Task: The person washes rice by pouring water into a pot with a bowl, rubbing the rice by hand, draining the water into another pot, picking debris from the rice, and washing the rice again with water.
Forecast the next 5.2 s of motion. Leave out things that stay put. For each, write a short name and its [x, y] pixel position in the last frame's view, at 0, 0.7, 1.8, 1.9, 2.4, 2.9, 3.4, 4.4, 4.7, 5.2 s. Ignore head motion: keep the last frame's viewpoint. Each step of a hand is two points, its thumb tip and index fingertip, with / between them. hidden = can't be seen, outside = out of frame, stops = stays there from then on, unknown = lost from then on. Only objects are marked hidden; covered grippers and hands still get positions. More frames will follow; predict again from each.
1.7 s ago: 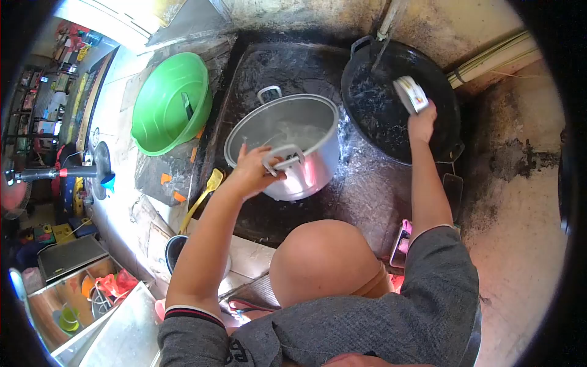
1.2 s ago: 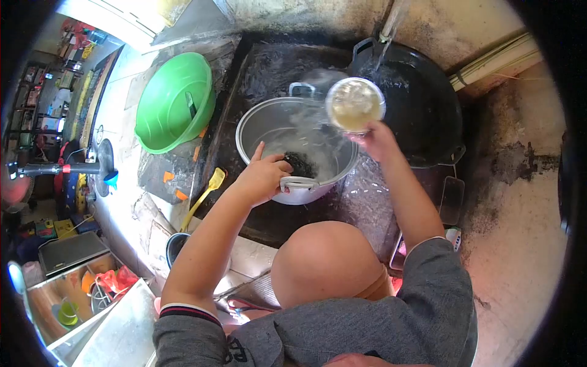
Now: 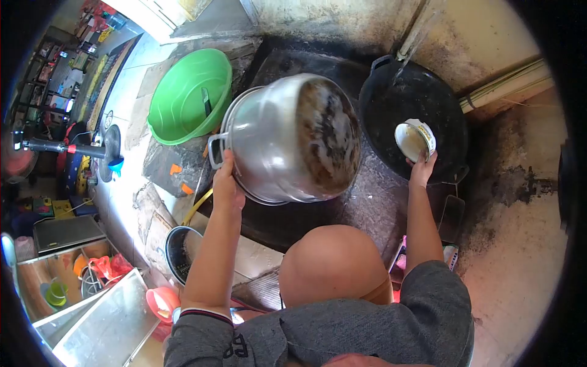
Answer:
large aluminium pot with two handles: [290, 139] [282, 110] [126, 169] [128, 182] [149, 183] stops
small white bowl: [415, 140] [414, 141] [409, 140] [407, 140] [406, 139] [408, 137] [408, 141] [299, 119] [314, 125] [411, 116]
dark rice cooker pot with rice: [187, 253] [187, 253] [187, 253] [187, 253] [187, 253] [196, 257] [232, 198] [332, 172] [320, 170] [318, 166]
left hand: [228, 151]/[241, 149] [222, 175]/[241, 160] [144, 207]/[137, 202] [145, 210]/[139, 207] [169, 213]/[153, 203] [203, 282]/[204, 279] [217, 236]/[214, 230] [296, 162]/[301, 152] [290, 153]/[300, 143] [287, 146]/[294, 133]
right hand: [423, 149]/[431, 145] [423, 150]/[430, 146] [420, 148]/[428, 144] [419, 149]/[427, 144] [418, 148]/[427, 142] [420, 151]/[431, 144] [415, 147]/[422, 145] [327, 133]/[332, 125] [332, 139]/[334, 136] [415, 136]/[429, 131]

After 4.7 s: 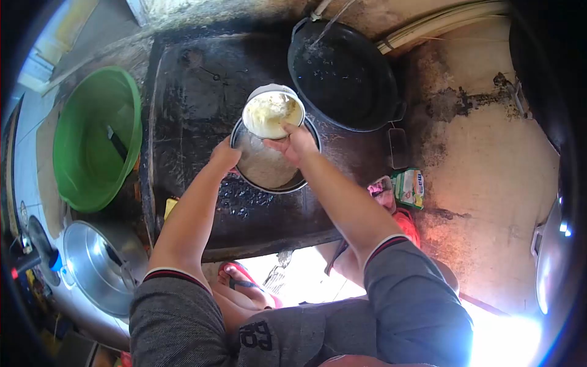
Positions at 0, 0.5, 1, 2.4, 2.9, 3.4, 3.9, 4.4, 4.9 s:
small white bowl: [273, 112] [352, 73] [330, 87] [315, 77] stops
dark rice cooker pot with rice: [275, 156] [267, 152] [267, 148] [279, 162] stops
left hand: [237, 152]/[240, 137] [227, 147]/[227, 129] [289, 118]/[294, 120] [242, 154]/[247, 137] stops
right hand: [283, 120]/[280, 116] [355, 90]/[367, 81] [336, 104]/[329, 102] [277, 189]/[281, 167] [273, 162]/[265, 152] [262, 174]/[257, 168] [267, 191]/[260, 183] [278, 194]/[273, 184] [283, 185]/[278, 170]

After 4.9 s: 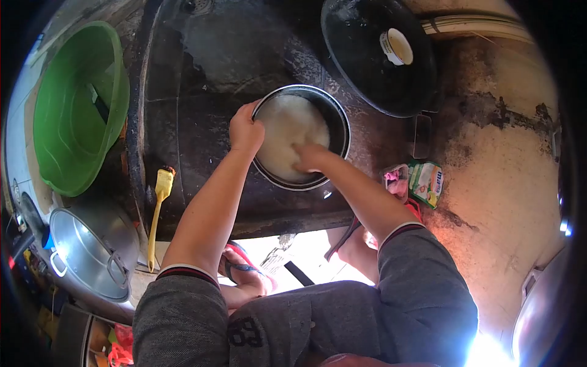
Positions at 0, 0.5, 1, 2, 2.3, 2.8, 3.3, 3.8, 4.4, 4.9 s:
right hand: [295, 161]/[290, 142] [296, 148]/[299, 125] [271, 146]/[269, 138] [281, 134]/[270, 120] [286, 163]/[282, 144] [299, 150]/[295, 133] [297, 141]/[294, 118] [268, 146]/[266, 138] [297, 141]/[294, 122] [279, 132]/[272, 117]

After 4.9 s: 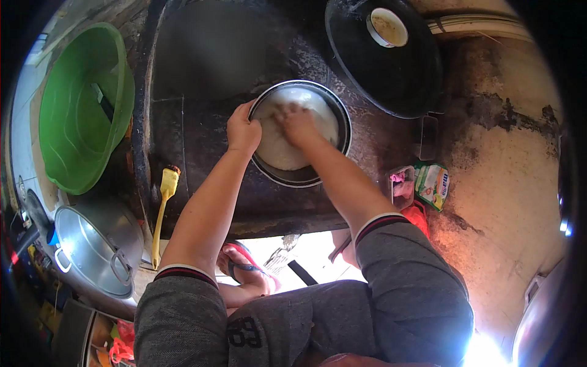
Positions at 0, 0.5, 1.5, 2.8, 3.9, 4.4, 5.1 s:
dark rice cooker pot with rice: [300, 134] [300, 134] [299, 134] [300, 133] [298, 132] [297, 138] [305, 169]
left hand: [252, 121]/[257, 101] [252, 120]/[257, 102] [251, 121]/[257, 101] [251, 121]/[257, 101] [250, 121]/[255, 102] [253, 144]/[255, 120] [259, 192]/[257, 161]
right hand: [284, 132]/[277, 117] [275, 147]/[263, 132] [269, 149]/[264, 142] [274, 142]/[271, 137] [279, 127]/[277, 109] [274, 131]/[270, 134] [264, 183]/[258, 153]

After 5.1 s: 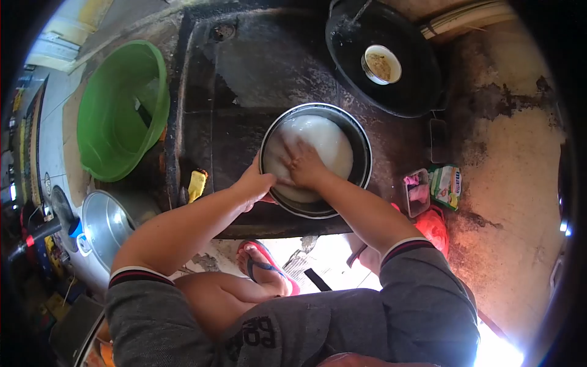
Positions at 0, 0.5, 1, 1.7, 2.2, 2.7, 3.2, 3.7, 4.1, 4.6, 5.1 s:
large aluminium pot with two handles: [115, 225] [115, 225] [115, 225] [124, 238] [128, 235] stops
dark rice cooker pot with rice: [316, 161] [254, 194] [245, 195] [291, 171] [160, 171] [97, 203] [87, 222] [84, 229] [83, 233] stops
left hand: [276, 179]/[275, 155] [216, 228]/[214, 197] [196, 239]/[190, 205] [147, 239]/[143, 235] [162, 251]/[145, 207] [137, 242]/[126, 221] [135, 244]/[128, 222] [135, 247]/[125, 224] [135, 246]/[127, 227] [137, 246]/[129, 225] [139, 244]/[132, 224]
right hand: [282, 179]/[277, 153] [287, 197]/[276, 185] [299, 180]/[302, 177] [338, 199]/[334, 200] [221, 158]/[227, 156] [86, 188]/[96, 161] [57, 215]/[51, 183] [54, 227]/[42, 195] [56, 233]/[40, 200] [59, 244]/[39, 209] [59, 247]/[38, 212]

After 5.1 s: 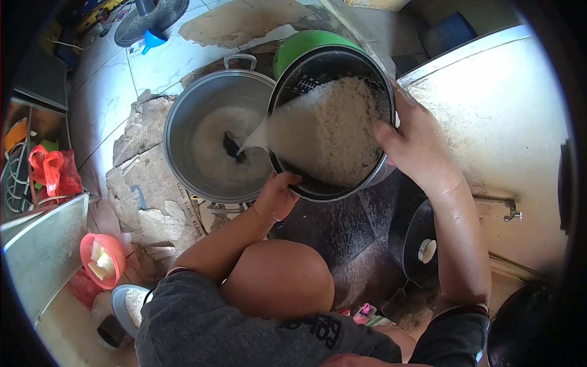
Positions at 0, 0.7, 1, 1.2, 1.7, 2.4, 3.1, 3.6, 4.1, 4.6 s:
small white bowl: [427, 251] [427, 251] [427, 251] [427, 251] [427, 251] [434, 247] [445, 229] [452, 235] [428, 245] [443, 225]
dark rice cooker pot with rice: [331, 124] [331, 125] [338, 128] [354, 150] [377, 217] [372, 233] stops
left hand: [294, 176]/[303, 159] [293, 176]/[307, 164] [293, 172]/[304, 163] [307, 180]/[304, 159] [356, 209]/[363, 186] [364, 217]/[373, 204] [389, 223]/[392, 219] [384, 213]/[393, 213] [392, 222]/[400, 222] [389, 229]/[385, 230]
right hand: [380, 122]/[390, 79] [380, 123]/[393, 81] [394, 137]/[404, 97] [404, 180]/[415, 147] [401, 249]/[405, 239] [420, 257]/[424, 256] [417, 227]/[417, 219] [430, 230]/[436, 222] [413, 253]/[408, 251] [417, 222]/[414, 217]

